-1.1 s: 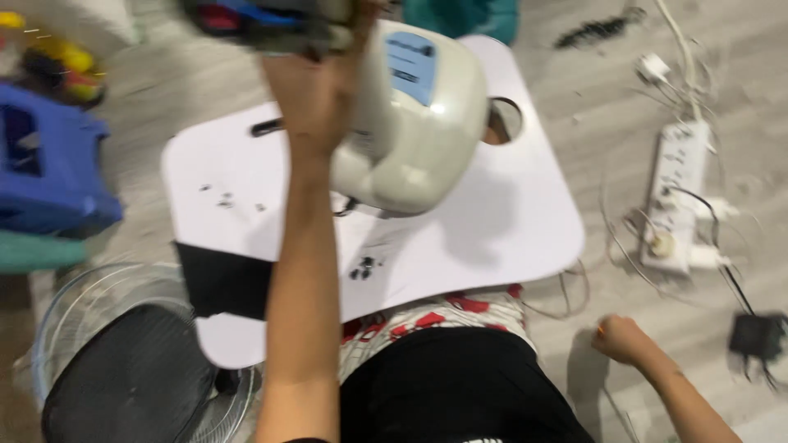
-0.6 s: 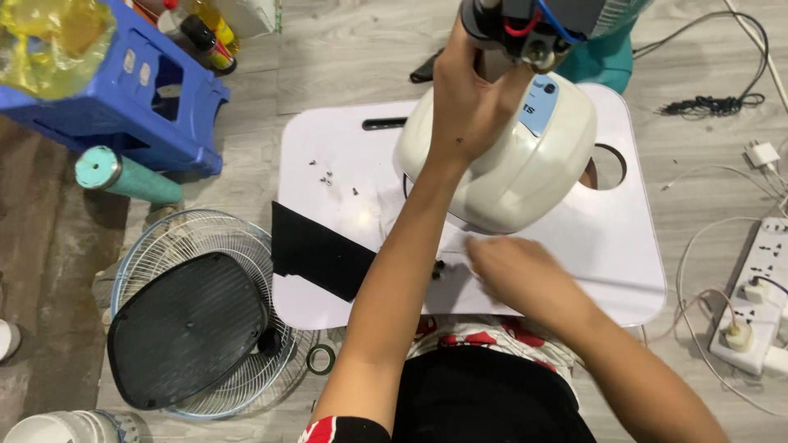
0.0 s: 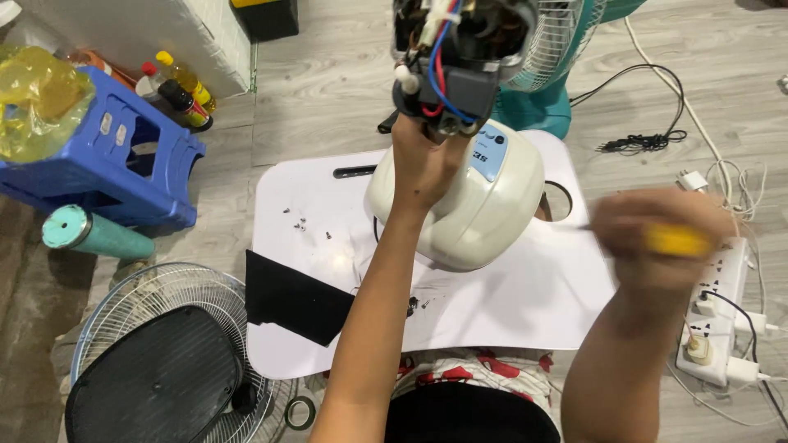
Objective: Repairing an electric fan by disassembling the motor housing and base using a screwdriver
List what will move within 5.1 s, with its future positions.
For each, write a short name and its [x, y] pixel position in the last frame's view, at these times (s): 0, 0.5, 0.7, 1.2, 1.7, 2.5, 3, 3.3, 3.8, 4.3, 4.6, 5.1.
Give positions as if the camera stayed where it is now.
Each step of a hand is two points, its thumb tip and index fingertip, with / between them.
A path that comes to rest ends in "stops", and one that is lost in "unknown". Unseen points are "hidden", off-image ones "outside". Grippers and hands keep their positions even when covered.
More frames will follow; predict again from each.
red and yellow screwdriver: [646, 236] [671, 142] [672, 143] [655, 180] [646, 185] [648, 174] [645, 182] [647, 179] [654, 181] [658, 176] [672, 164] [667, 167]
left hand: [473, 125]/[459, 100] [483, 122]/[482, 101] [480, 121]/[479, 96] [478, 119]/[472, 104] [483, 120]/[471, 100] [479, 124]/[476, 103] [488, 120]/[477, 89] [489, 122]/[481, 90] [487, 120]/[481, 90] [488, 119]/[479, 92] stops
right hand: [642, 229]/[634, 225] outside/[783, 177] outside/[779, 172] [692, 207]/[697, 164] [676, 211]/[672, 145] [668, 202]/[648, 160] [660, 205]/[648, 167] [659, 194]/[666, 148] [671, 202]/[675, 157] [740, 192]/[763, 179] [751, 214]/outside [735, 216]/outside

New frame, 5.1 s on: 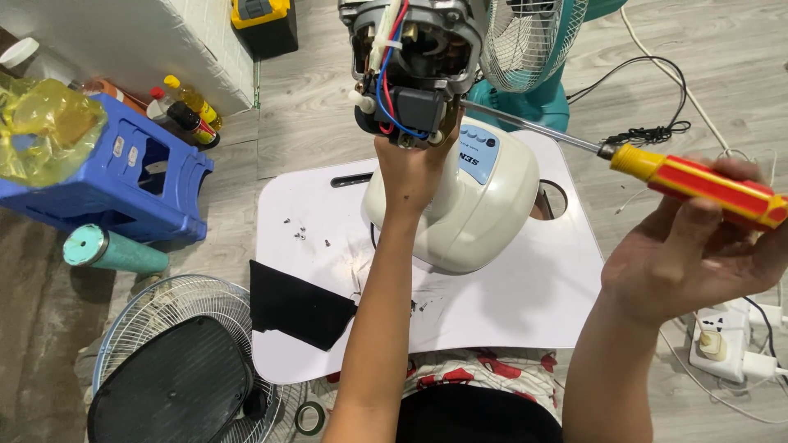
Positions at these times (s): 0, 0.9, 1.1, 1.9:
right hand: [704, 207]/outside [709, 227]/outside [691, 224]/outside [694, 204]/[776, 188]

